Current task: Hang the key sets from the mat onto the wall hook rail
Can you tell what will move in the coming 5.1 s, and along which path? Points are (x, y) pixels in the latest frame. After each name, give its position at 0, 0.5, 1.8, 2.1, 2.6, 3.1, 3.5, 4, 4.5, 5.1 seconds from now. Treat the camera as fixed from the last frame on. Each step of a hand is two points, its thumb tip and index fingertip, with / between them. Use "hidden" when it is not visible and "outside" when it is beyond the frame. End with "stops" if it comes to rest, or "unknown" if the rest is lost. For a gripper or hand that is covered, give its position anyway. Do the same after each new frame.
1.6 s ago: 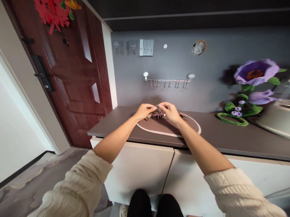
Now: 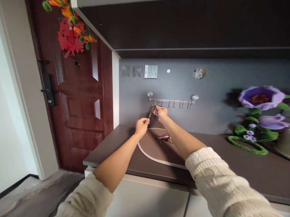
small silver key set: hidden hidden (158, 139) (158, 139) (157, 140) (156, 137) (162, 137) (163, 138) (164, 135) (160, 115)
left hand: (149, 119)/(150, 122) (148, 119)/(149, 121) (155, 133)/(157, 133) (155, 135)/(158, 134) (155, 135)/(156, 137) (154, 129)/(155, 130) (159, 130)/(159, 130) (162, 131)/(161, 131) (158, 128)/(159, 128) (152, 127)/(154, 128)
right hand: (156, 106)/(155, 107) (156, 108)/(155, 108) (167, 133)/(167, 133) (167, 133)/(165, 133) (166, 135)/(164, 135) (166, 134)/(163, 134) (165, 133)/(163, 133) (165, 134)/(164, 134) (168, 129)/(167, 131) (164, 111)/(163, 111)

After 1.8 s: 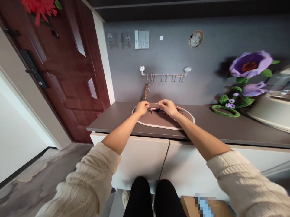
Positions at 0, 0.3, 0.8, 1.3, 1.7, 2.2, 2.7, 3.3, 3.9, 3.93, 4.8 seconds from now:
small silver key set: (151, 110) (151, 110) (150, 111) (149, 108) (153, 108) (154, 109) (155, 106) (153, 89) (149, 85) stops
left hand: (149, 106)/(150, 106) (148, 108)/(151, 107) (148, 107)/(150, 109) (147, 102)/(148, 103) (151, 103)/(151, 103) (153, 103)/(153, 103) (150, 100)/(151, 101) (145, 100)/(147, 102) stops
right hand: (159, 105)/(158, 105) (158, 105)/(156, 105) (158, 107)/(156, 107) (157, 106)/(155, 106) (156, 104)/(154, 105) (156, 105)/(155, 106) (158, 101)/(158, 103) (156, 85)/(156, 85) (152, 82)/(152, 81) (152, 82)/(152, 81) (154, 84)/(153, 84)

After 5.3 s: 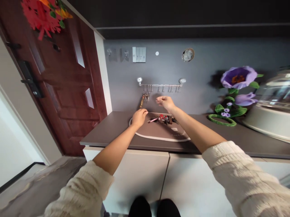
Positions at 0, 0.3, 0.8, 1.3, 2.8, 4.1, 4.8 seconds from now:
key set with pink loop strap: (154, 120) (155, 120) (156, 120) (155, 115) (155, 113) (159, 118) (155, 109)
left hand: (147, 112)/(148, 112) (157, 116)/(157, 114) (157, 119)/(155, 121) (155, 111)/(156, 112) (154, 111)/(156, 110) (158, 111)/(158, 111) (156, 103)/(156, 102)
right hand: (157, 99)/(157, 99) (163, 111)/(162, 110) (163, 114)/(161, 113) (161, 114)/(160, 112) (160, 114)/(162, 111) (162, 112)/(161, 112) (159, 103)/(159, 104)

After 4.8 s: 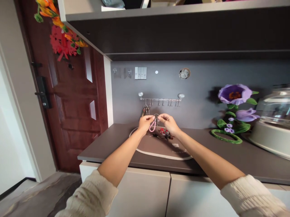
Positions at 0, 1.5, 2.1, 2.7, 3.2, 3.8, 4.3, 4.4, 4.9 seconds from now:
key set with pink loop strap: (154, 124) (149, 111) stops
left hand: (155, 117)/(155, 116) (142, 116)/(144, 120) (142, 117)/(144, 120) (147, 123)/(148, 122) (151, 132)/(154, 131) (154, 132)/(157, 132) (154, 133)/(156, 134) (154, 132)/(155, 134) (153, 127)/(154, 129)
right hand: (158, 117)/(158, 118) (151, 107)/(151, 106) (152, 108)/(152, 108) (156, 114)/(156, 115) (158, 134)/(157, 134) (158, 134)/(156, 135) (158, 134)/(155, 135) (158, 134)/(156, 135) (156, 129)/(155, 128)

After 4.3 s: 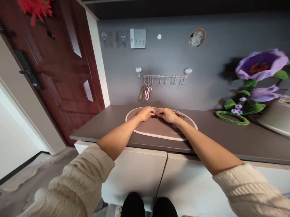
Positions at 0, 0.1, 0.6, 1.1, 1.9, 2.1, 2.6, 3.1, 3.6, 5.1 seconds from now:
small black-headed key: (154, 116) (154, 116) (153, 112) (155, 109) (155, 88) (153, 85) (153, 87) stops
left hand: (154, 114)/(156, 115) (154, 113)/(155, 115) (153, 108)/(154, 109) (154, 105)/(154, 107) (146, 99)/(146, 101) (145, 99)/(146, 102) (146, 100)/(146, 102) (147, 102)/(147, 104) (158, 107)/(159, 108) (157, 110)/(160, 112)
right hand: (158, 115)/(155, 116) (158, 115)/(156, 116) (156, 110)/(155, 109) (157, 106)/(156, 107) (157, 86)/(157, 86) (155, 83)/(155, 83) (155, 84)/(155, 85) (158, 86)/(157, 87) (167, 94)/(167, 94) (169, 111)/(167, 112)

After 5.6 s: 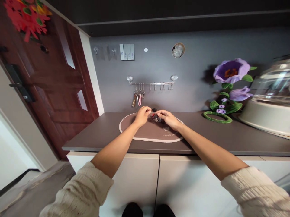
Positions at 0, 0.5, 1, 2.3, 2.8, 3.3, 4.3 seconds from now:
black-headed key set: (154, 112) (154, 111) (155, 112) (152, 94) stops
left hand: (149, 112)/(151, 112) (149, 111)/(151, 112) (152, 115)/(153, 114) (144, 108)/(147, 109) (146, 110)/(148, 111) (147, 111)/(150, 112) (149, 113)/(152, 115)
right hand: (157, 114)/(156, 115) (159, 112)/(158, 113) (159, 108)/(159, 110) (153, 90)/(152, 92) (155, 92)/(153, 94) (156, 98)/(156, 100) (160, 115)/(159, 116)

